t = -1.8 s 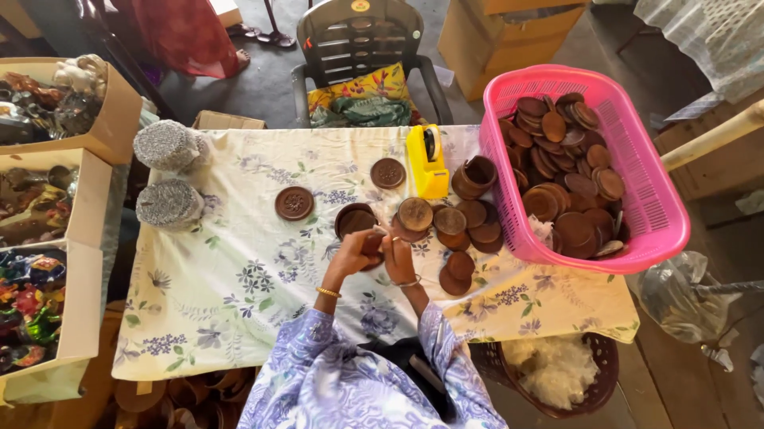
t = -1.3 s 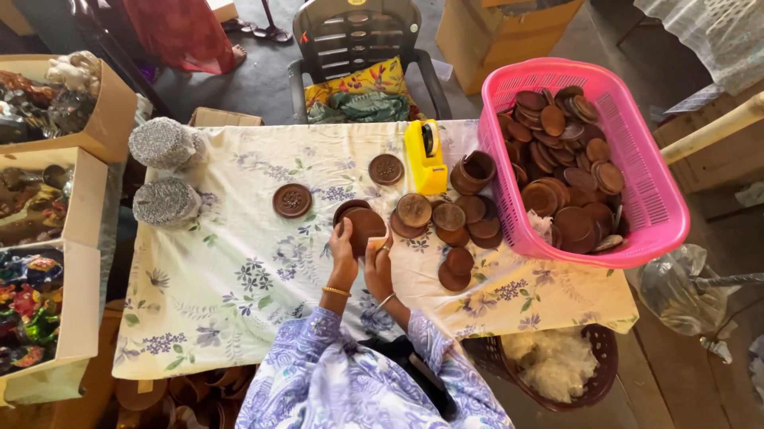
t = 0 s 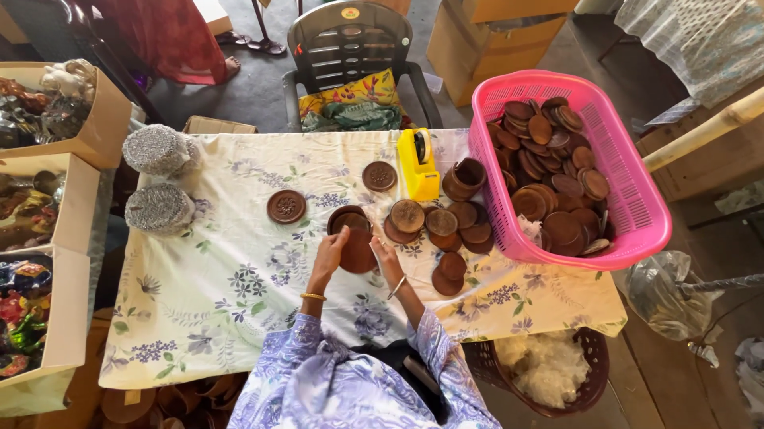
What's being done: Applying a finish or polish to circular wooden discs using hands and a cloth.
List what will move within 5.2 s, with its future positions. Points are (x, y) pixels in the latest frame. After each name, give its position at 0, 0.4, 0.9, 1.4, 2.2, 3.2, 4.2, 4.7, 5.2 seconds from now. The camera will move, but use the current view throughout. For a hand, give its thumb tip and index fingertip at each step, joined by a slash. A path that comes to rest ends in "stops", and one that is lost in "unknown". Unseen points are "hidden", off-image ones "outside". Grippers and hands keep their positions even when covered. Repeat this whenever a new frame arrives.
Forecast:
dark brown wooden disc: (357, 251) (364, 278) (359, 253) (359, 281) (353, 277) (363, 260) (363, 256) (362, 283) (365, 246)
small whitish cloth: (374, 242) (373, 247) (372, 253) (370, 259) (361, 258) (373, 246) (378, 240) (367, 261) (369, 257)
left hand: (346, 227)/(352, 243) (358, 257)/(357, 270) (345, 232)/(351, 251) (348, 259)/(358, 259) (347, 253)/(353, 257) (355, 241)/(355, 254) (352, 232)/(355, 248) (358, 256)/(364, 265) (345, 233)/(357, 246)
right hand: (374, 238)/(366, 251) (368, 257)/(356, 270) (375, 244)/(363, 252) (365, 256)/(354, 261) (358, 255)/(350, 257) (371, 242)/(363, 245) (379, 238)/(371, 234) (365, 259)/(355, 263) (379, 237)/(375, 240)

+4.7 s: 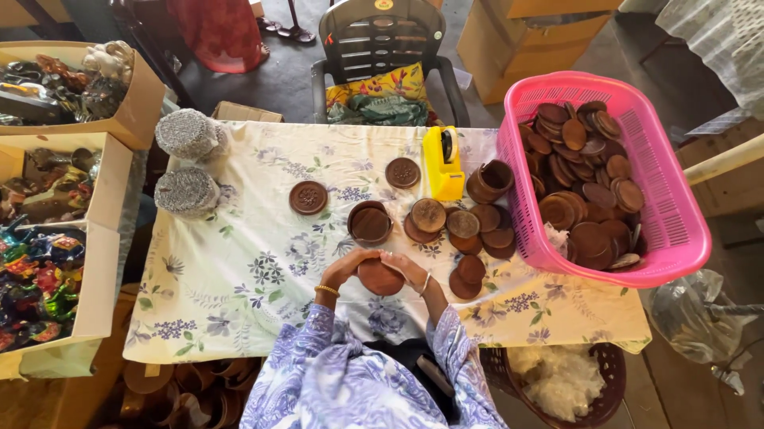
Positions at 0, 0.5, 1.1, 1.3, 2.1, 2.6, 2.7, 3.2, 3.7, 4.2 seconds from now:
dark brown wooden disc: (381, 276) (386, 240) (385, 240) (381, 237) hidden hidden hidden (378, 233) (371, 264) (375, 235)
small whitish cloth: (387, 255) (389, 251) (392, 247) (393, 245) (383, 228) (376, 215) (370, 230) (390, 240) (381, 241) hidden
left hand: (379, 250)/(384, 259) (367, 225)/(377, 239) (371, 223)/(376, 236) (370, 224)/(368, 209) (361, 220)/(389, 214) (365, 225)/(385, 223) (365, 225)/(382, 225) (364, 217)/(367, 233) (374, 229)/(362, 251) (361, 218)/(359, 240)
right hand: (385, 253)/(374, 256) (401, 232)/(396, 235) (403, 234)/(397, 236) (391, 241)/(389, 240) (364, 245)/(367, 218) (370, 236)/(366, 214) (372, 238)/(367, 220) (396, 234)/(388, 238) (381, 237)/(381, 241) (392, 234)/(387, 247)

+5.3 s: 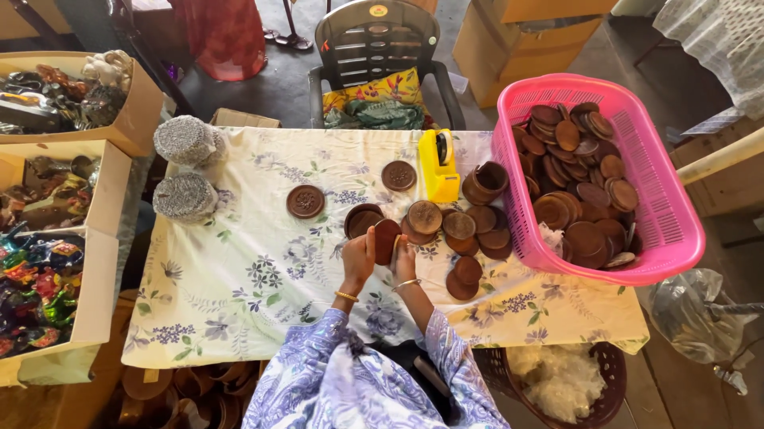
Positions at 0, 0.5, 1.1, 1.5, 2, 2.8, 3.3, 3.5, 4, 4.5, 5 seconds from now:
dark brown wooden disc: (384, 241) (379, 274) (380, 237) (377, 269) (386, 242) (379, 257) (368, 263) (369, 278) (381, 264) (380, 240) (388, 232)
left hand: (372, 228)/(370, 247) (381, 245)/(369, 269) (368, 224)/(367, 243) (377, 241)/(363, 257) (369, 226)/(371, 243) (370, 231)/(364, 253) (370, 239)/(368, 238) (372, 247)/(371, 257) (375, 240)/(373, 248) (365, 227)/(369, 234) (366, 229)/(381, 225)
right hand: (405, 234)/(393, 240) (382, 247)/(383, 238) (401, 234)/(392, 240) (378, 245)/(379, 244) (410, 238)/(397, 236) (392, 232)/(387, 241) (385, 246)/(382, 254) (378, 252)/(373, 258) (394, 242)/(393, 254) (399, 241)/(388, 247) (371, 252)/(373, 224)

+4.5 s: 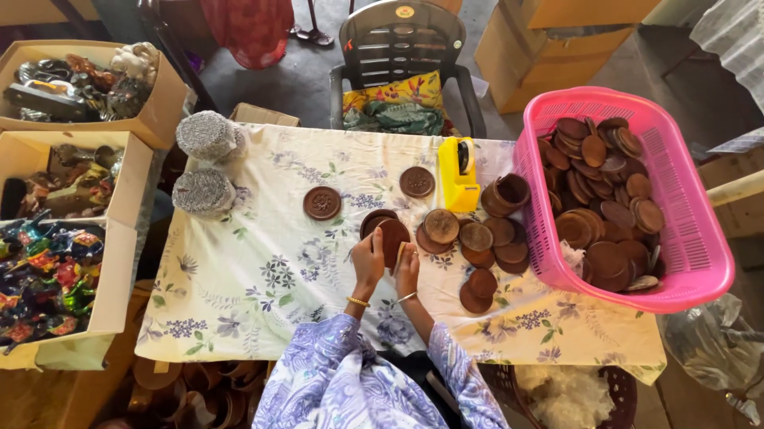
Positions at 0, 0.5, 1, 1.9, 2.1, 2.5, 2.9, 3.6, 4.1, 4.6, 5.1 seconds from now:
dark brown wooden disc: (392, 242) (400, 234) (389, 228) (385, 234) (383, 241) (384, 246) (373, 231) (367, 223) (375, 235) (383, 247) (386, 254)
small whitish cloth: (402, 250) hidden hidden (401, 230) (397, 236) (398, 225) (381, 210) (378, 205) (376, 201) (389, 209) (385, 219)
left hand: (378, 228)/(382, 235) (378, 231)/(393, 227) (371, 219)/(381, 234) (366, 223)/(375, 245) (366, 229)/(380, 245) (373, 233)/(381, 252) (358, 225)/(369, 241) (340, 213)/(374, 210) (346, 218)/(379, 219) (363, 220)/(381, 221) (385, 226)/(383, 244)
right hand: (411, 244)/(399, 249) (383, 255)/(387, 226) (403, 243)/(399, 226) (399, 242)/(396, 235) (398, 250)/(392, 242) (397, 235)/(392, 224) (371, 226)/(374, 223) (345, 229)/(359, 198) (357, 231)/(364, 201) (385, 222)/(384, 202) (386, 225)/(380, 215)

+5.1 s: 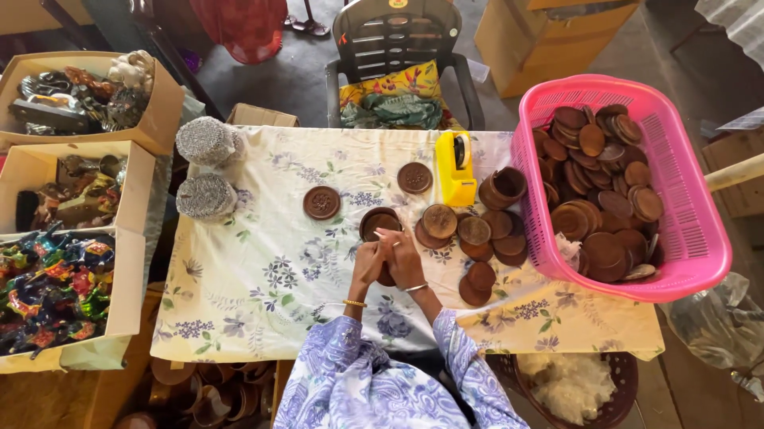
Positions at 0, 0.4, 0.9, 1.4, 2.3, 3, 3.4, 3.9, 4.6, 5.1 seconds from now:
dark brown wooden disc: (387, 266) (385, 246) (382, 260) (383, 258) (389, 248) (379, 241) (376, 244) (378, 243) (380, 242) (399, 258)
small whitish cloth: (384, 235) (389, 237) (394, 240) (396, 240) (403, 243) (392, 242) (383, 237) hidden hidden hidden
left hand: (386, 237)/(385, 252) (370, 225)/(375, 228) (388, 256)/(383, 248) (385, 246)/(373, 246) (387, 227)/(384, 236) (372, 224)/(361, 212) (362, 225)/(385, 220) (365, 234)/(394, 226) (352, 226)/(391, 218) (394, 234)/(408, 239)
right hand: (385, 241)/(379, 230) (404, 237)/(397, 248) (396, 245)/(395, 239) (396, 243)/(399, 236) (404, 233)/(401, 248) (397, 238)/(403, 219) (388, 237)/(388, 218) (382, 239)/(396, 229) (389, 236)/(389, 215) (420, 236)/(410, 238)

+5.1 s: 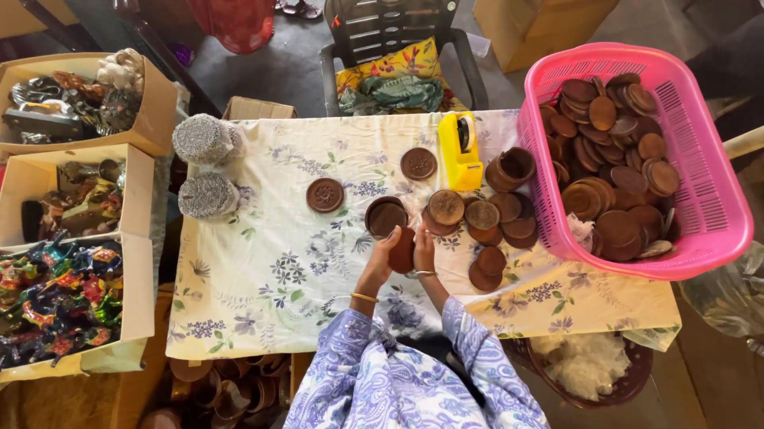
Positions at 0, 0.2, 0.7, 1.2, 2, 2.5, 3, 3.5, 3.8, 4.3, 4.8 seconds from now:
dark brown wooden disc: (401, 250) (403, 256) (388, 237) (381, 227) (376, 217) (374, 214) (374, 214) (374, 214) (374, 214) (374, 214) hidden
small whitish cloth: hidden (407, 228) (404, 218) (389, 271) (432, 277) (448, 221) (426, 213) (438, 221) (428, 217) (376, 220) hidden
dull tan-brown wooden disc: (445, 206) (445, 206) (445, 206) (445, 206) (445, 206) (445, 206) (434, 207) (417, 213) (402, 222) (387, 214) (371, 223)
left hand: (394, 226)/(409, 231) (398, 229)/(394, 246) (369, 216)/(376, 236) (373, 227)/(366, 232) (386, 244)/(375, 217) (373, 242)/(378, 216) (376, 239)/(378, 215) (398, 235)/(386, 209) (388, 218)/(399, 213) (365, 213)/(386, 208) (362, 215)/(375, 226)
right hand: (422, 226)/(412, 228) (408, 226)/(405, 225) (404, 224)/(405, 208) (390, 258)/(383, 257) (438, 259)/(430, 255) (443, 217)/(449, 209) (428, 228)/(423, 198) (420, 214)/(429, 203) (410, 223)/(429, 203) (375, 237)/(377, 211) (372, 220)/(374, 194)

